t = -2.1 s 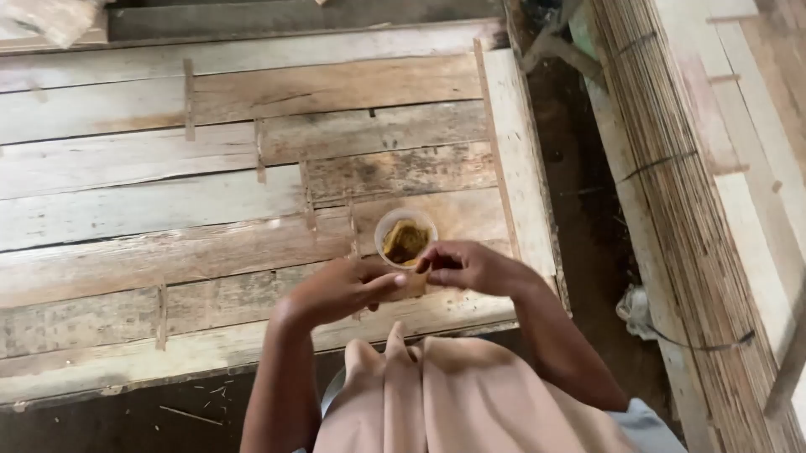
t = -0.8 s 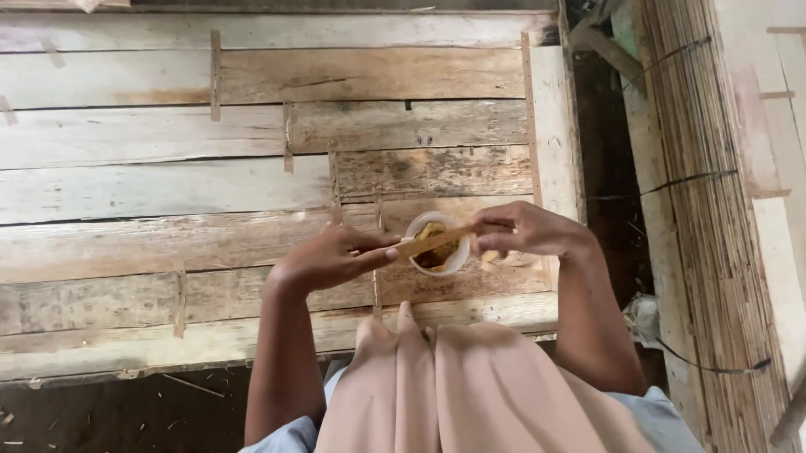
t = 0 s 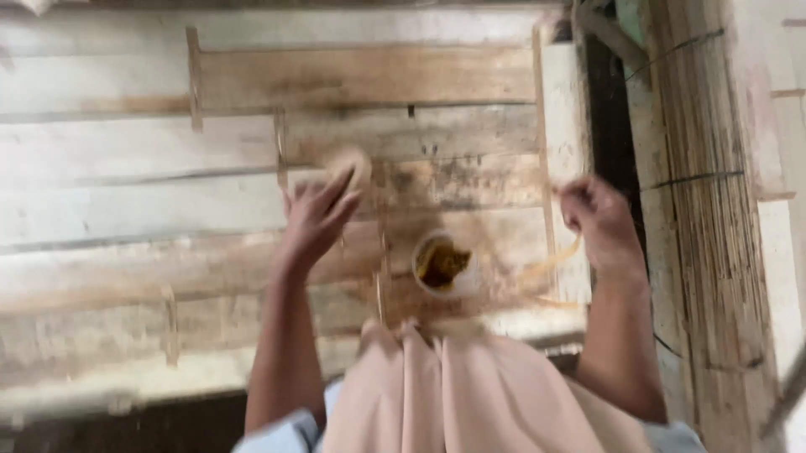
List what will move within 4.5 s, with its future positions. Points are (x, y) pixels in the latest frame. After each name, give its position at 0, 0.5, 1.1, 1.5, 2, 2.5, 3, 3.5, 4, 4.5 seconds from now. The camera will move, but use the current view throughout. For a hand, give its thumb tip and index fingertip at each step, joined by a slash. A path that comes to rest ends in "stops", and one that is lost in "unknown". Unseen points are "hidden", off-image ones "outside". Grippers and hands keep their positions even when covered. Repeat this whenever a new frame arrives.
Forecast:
strip of perforated brown paper tape: (549, 262) (514, 193) (425, 275) (432, 305) (525, 354) (584, 355) (574, 368) (570, 366) (578, 367) (576, 374)
left hand: (357, 197)/(351, 166) (479, 281)/(485, 263) (427, 287)/(436, 301) (434, 335)/(443, 362) (540, 394)/(542, 374) (582, 311)/(576, 302) (561, 295)/(554, 292) (551, 292)/(544, 289) (572, 320)/(580, 301) (569, 317)/(574, 297)
right hand: (561, 195)/(561, 193) (507, 218)/(514, 193) (450, 305)/(427, 274) (450, 304)/(429, 269) (508, 310)/(487, 281) (593, 394)/(593, 374) (581, 395)/(573, 391) stops

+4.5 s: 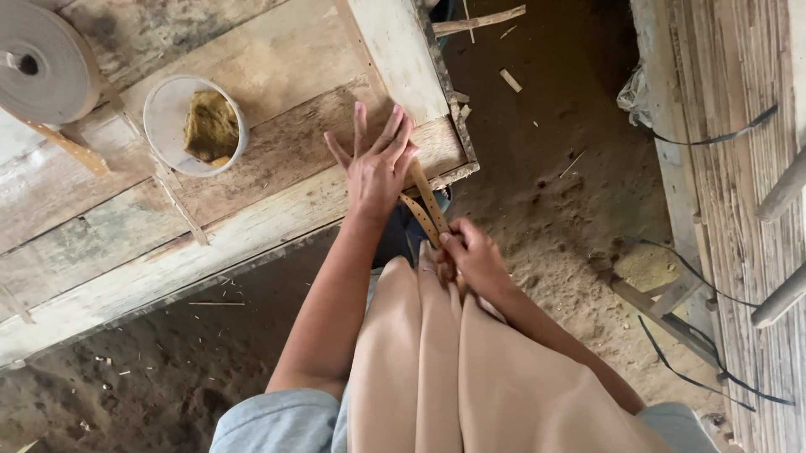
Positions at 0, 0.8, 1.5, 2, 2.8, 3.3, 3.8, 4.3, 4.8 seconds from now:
strip of perforated brown paper tape: (433, 216) (622, 188) (499, 141) (442, 141) (454, 154) (533, 98) (433, 138) (416, 174) (424, 174)
left hand: (418, 147)/(412, 116) (431, 45)/outside (335, 66)/(290, 14) (419, 152)/(408, 111) (438, 151)/(438, 114) (440, 164)/(446, 129) (393, 134)/(422, 94) (394, 132)/(440, 107) (409, 139)/(439, 128)
right hand: (437, 240)/(438, 237) (629, 218)/(615, 201) (507, 160)/(504, 165) (456, 159)/(456, 168) (466, 163)/(465, 173) (539, 106)/(536, 114) (431, 137)/(429, 148) (424, 141)/(418, 148) (427, 149)/(423, 158)

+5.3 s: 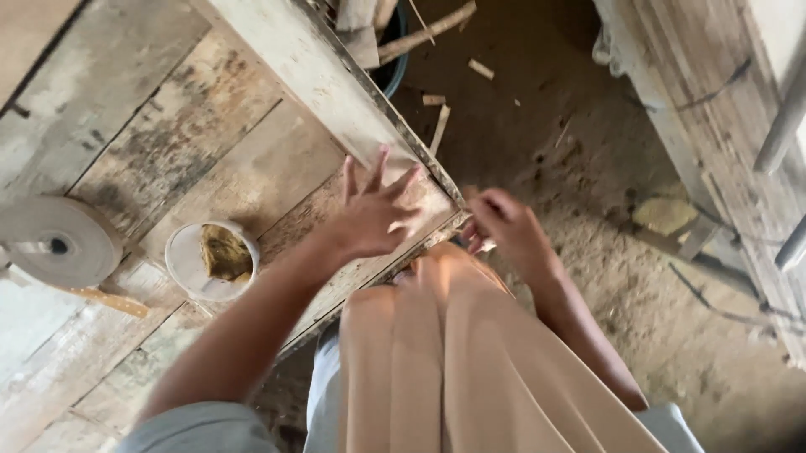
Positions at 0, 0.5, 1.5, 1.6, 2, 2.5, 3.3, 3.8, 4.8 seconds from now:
strip of perforated brown paper tape: (466, 216) (517, 230) (181, 258) (184, 250) (161, 330) (260, 204) outside outside outside
left hand: (408, 230)/(420, 213) (463, 154)/(449, 108) (225, 300)/(244, 304) (221, 303)/(242, 306) (63, 433)/(94, 448) (293, 256)/(250, 209) outside outside outside
right hand: (474, 203)/(468, 207) (536, 241)/(526, 233) (253, 299)/(193, 310) (255, 288)/(202, 291) (242, 300)/(223, 274) (202, 132)/(190, 162) outside outside outside

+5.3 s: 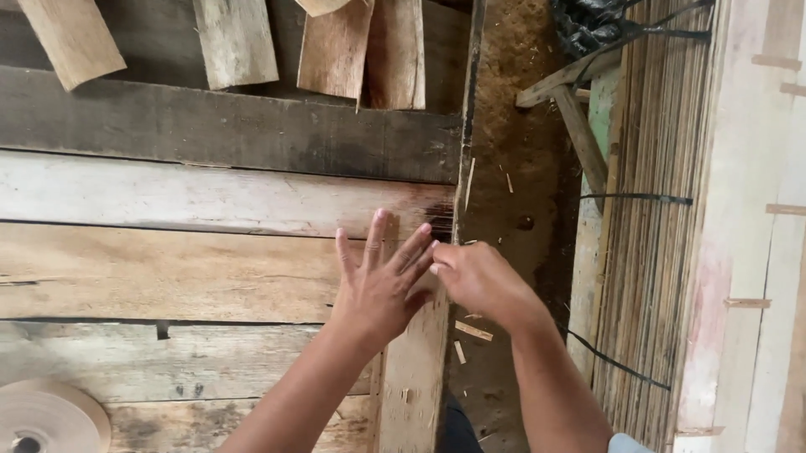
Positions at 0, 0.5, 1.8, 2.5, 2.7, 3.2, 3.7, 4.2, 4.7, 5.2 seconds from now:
strip of perforated brown paper tape: (471, 317) (485, 328) (411, 275) (397, 275) (400, 273) (384, 305) (436, 334) (427, 333) stops
left hand: (428, 297)/(436, 244) (427, 301)/(440, 248) (372, 319)/(377, 309) (357, 312)/(366, 322) (362, 309)/(368, 319) (373, 317)/(372, 324) (422, 358)/(419, 340) (414, 362)/(410, 339) (410, 358)/(404, 364) (414, 359)/(413, 345)
right hand: (441, 275)/(441, 285) (462, 274)/(458, 288) (451, 240)/(450, 238) (429, 233)/(447, 194) (429, 150)/(458, 99) (350, 193)/(352, 144) (375, 177)/(388, 129) (396, 171)/(429, 126) (371, 177)/(370, 136) (429, 146)/(445, 96)

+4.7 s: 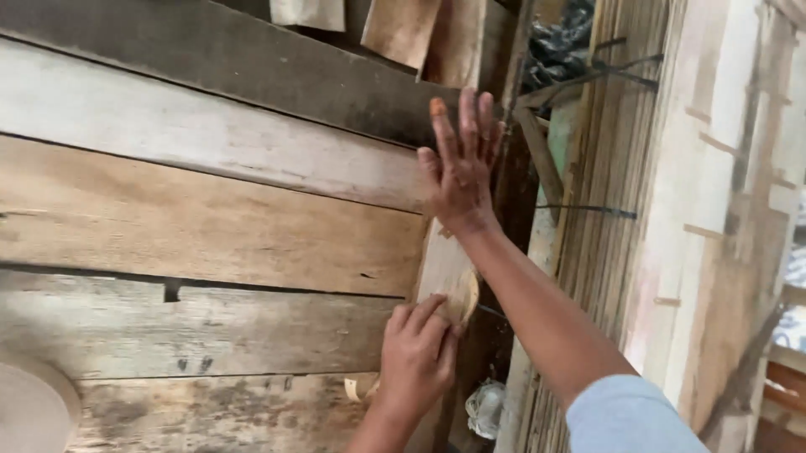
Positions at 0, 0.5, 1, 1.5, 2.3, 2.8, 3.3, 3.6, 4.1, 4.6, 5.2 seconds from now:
strip of perforated brown paper tape: (463, 302) (467, 305) (476, 378) outside outside outside outside outside outside outside outside
left hand: (453, 326)/(446, 332) (455, 327)/(453, 314) (457, 409)/(459, 400) outside outside outside outside outside outside outside outside
right hand: (426, 146)/(435, 104) (528, 116)/(538, 75) (446, 148)/(462, 114) outside outside outside outside outside outside outside outside

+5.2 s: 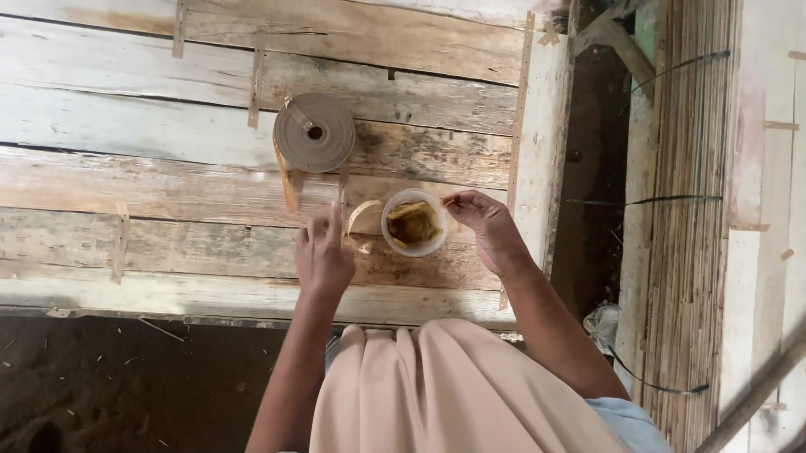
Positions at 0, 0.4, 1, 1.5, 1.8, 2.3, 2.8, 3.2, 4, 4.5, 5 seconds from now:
strip of perforated brown paper tape: (360, 216) (416, 209) (407, 219) (396, 210) (405, 214) (408, 218) (433, 223) (418, 84) (379, 14) (375, 13) (373, 14)
left hand: (344, 250)/(339, 206) (413, 219)/(409, 218) (392, 214)/(386, 217) (364, 212)/(366, 209) (381, 210)/(375, 216) (394, 235)/(399, 196) (429, 249)/(409, 211) (380, 147)/(383, 115) (358, 10)/outside (362, 11)/outside (368, 8)/outside
right hand: (446, 209)/(446, 198) (419, 226)/(424, 199) (420, 242)/(415, 227) (400, 252)/(403, 216) (428, 226)/(424, 200) (418, 231)/(421, 215) (436, 204)/(433, 194) (420, 92)/(424, 100) (381, 7)/(379, 16) stops

